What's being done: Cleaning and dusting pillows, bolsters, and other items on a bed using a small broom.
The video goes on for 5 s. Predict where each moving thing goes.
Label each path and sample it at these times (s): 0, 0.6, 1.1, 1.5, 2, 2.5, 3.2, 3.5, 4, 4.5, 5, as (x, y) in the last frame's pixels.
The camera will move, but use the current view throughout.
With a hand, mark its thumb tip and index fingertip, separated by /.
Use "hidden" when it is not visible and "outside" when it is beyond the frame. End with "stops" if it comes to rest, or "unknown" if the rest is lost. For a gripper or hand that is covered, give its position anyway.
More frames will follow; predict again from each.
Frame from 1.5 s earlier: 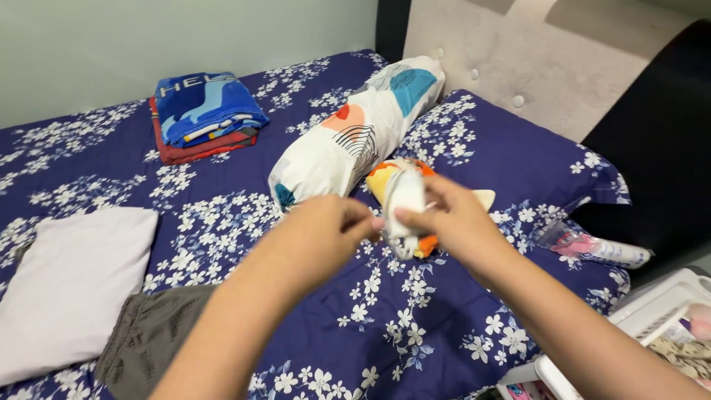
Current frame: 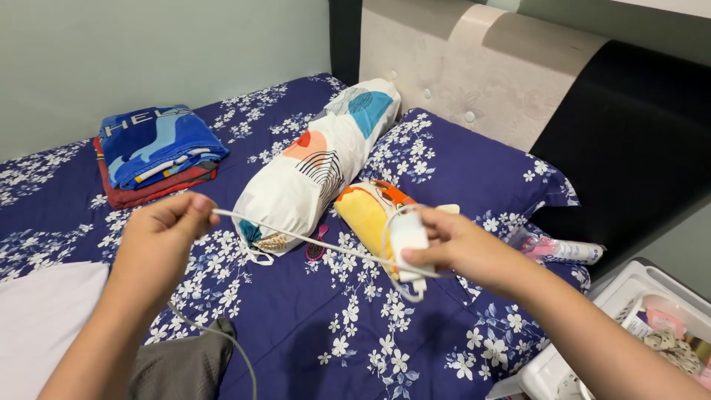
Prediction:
white charger with cable: (409, 244) (404, 273) (412, 275) (442, 187) (409, 258) (459, 211) (617, 275) (667, 305) (701, 355) (658, 331) hidden
left hand: (210, 201)/(222, 221) (250, 173)/(263, 196) (280, 207)/(289, 226) (384, 292)/(385, 320) (369, 218)/(360, 221) (426, 261)/(425, 289) (603, 237)/(620, 245) (674, 295)/(673, 313) (689, 355)/(672, 342) (647, 325)/(643, 309) (568, 254)/(559, 252)
right hand: (400, 252)/(393, 221) (410, 256)/(373, 242) (422, 249)/(371, 245) (430, 191)/(445, 179) (407, 259)/(380, 243) (460, 212)/(459, 201) (623, 268)/(586, 251) (676, 302)/(647, 294) (703, 369)/(702, 361) (636, 350)/(649, 339) (623, 277)/(626, 263)

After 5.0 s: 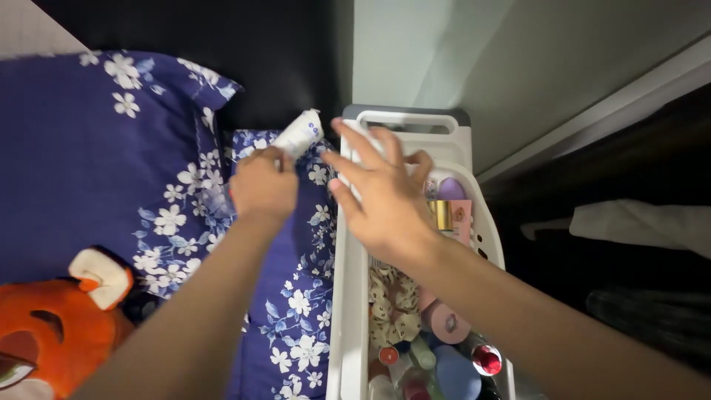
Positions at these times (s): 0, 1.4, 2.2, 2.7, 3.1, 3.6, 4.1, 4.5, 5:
white and pink plastic pack of cotton pads: (289, 142) (423, 186) (445, 196) (439, 190) (438, 197) (434, 193) (481, 227) stops
left hand: (287, 158)/(282, 157) (400, 121)/(384, 108) (464, 197)/(426, 206) (437, 218)/(409, 194) (451, 238)/(405, 190) (460, 241)/(414, 188) (398, 234)/(338, 189) (113, 340)/(75, 333) outside
right hand: (335, 190)/(327, 160) (455, 158)/(437, 77) (468, 230)/(476, 179) (473, 246)/(444, 190) (446, 230)/(428, 189) (426, 221)/(421, 177) (370, 225)/(370, 180) (117, 342)/(119, 293) outside

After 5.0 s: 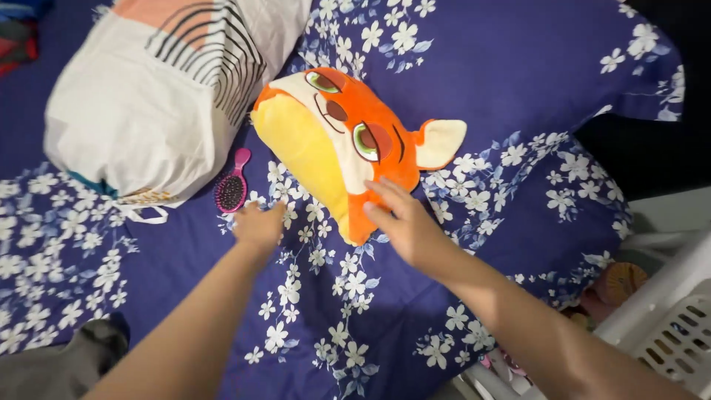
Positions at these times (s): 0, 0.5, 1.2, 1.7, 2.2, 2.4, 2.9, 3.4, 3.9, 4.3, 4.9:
small pink hairbrush: (232, 186) (240, 183) (555, 217) outside outside outside hidden hidden hidden hidden hidden
folded gray shorts: (64, 364) (64, 364) (64, 364) (64, 364) (64, 364) (64, 364) (64, 364) (64, 364) (64, 364) (73, 396) (79, 386)
left hand: (282, 204)/(257, 202) (253, 186)/(207, 179) (561, 233)/(510, 195) outside outside outside (546, 195)/(533, 179) outside outside outside outside
right hand: (368, 207)/(367, 184) (350, 223)/(350, 191) (595, 193)/(589, 184) outside outside outside (668, 192)/(592, 186) outside outside (17, 390)/(52, 386) (61, 345)/(99, 337)

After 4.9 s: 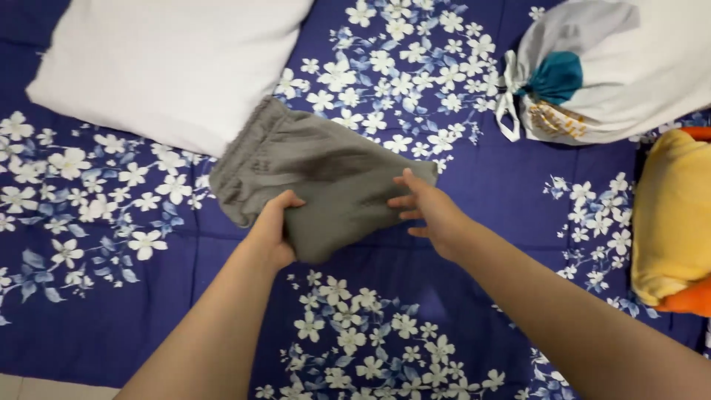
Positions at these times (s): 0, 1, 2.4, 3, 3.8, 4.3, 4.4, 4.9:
folded gray shorts: (317, 187) (262, 0) (248, 44) (226, 56) (249, 60) outside stops
left hand: (299, 199)/(317, 199) outside (243, 99)/(263, 112) (236, 120)/(254, 134) (222, 112)/(198, 140) outside outside (553, 125)/(543, 134)
right hand: (407, 172)/(394, 181) outside (292, 34)/(345, 45) (334, 27)/(329, 39) (355, 17)/(368, 43) outside outside outside

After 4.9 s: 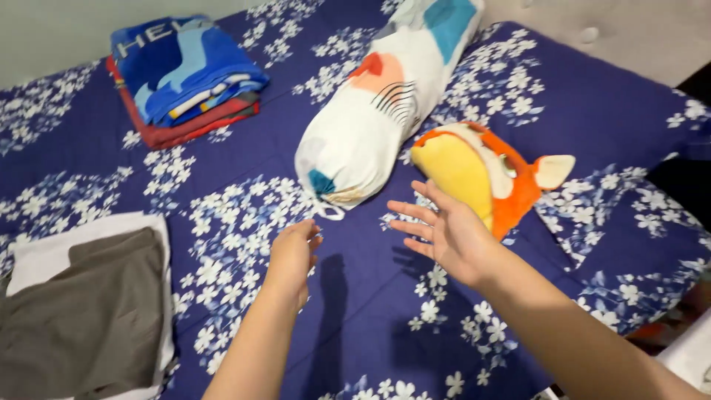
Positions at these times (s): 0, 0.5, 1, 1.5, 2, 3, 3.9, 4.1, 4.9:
left hand: (310, 223)/(316, 226) (363, 202)/(376, 203) (373, 227)/(385, 226) (416, 176)/(380, 171) (342, 93)/(322, 99) outside (39, 225)/(51, 201) (112, 98)/(112, 97) outside
right hand: (431, 184)/(410, 188) (526, 186)/(483, 187) (587, 195)/(513, 187) (658, 143)/(540, 164) (434, 43)/(377, 100) (152, 129)/(139, 169) (213, 40)/(188, 95) outside outside

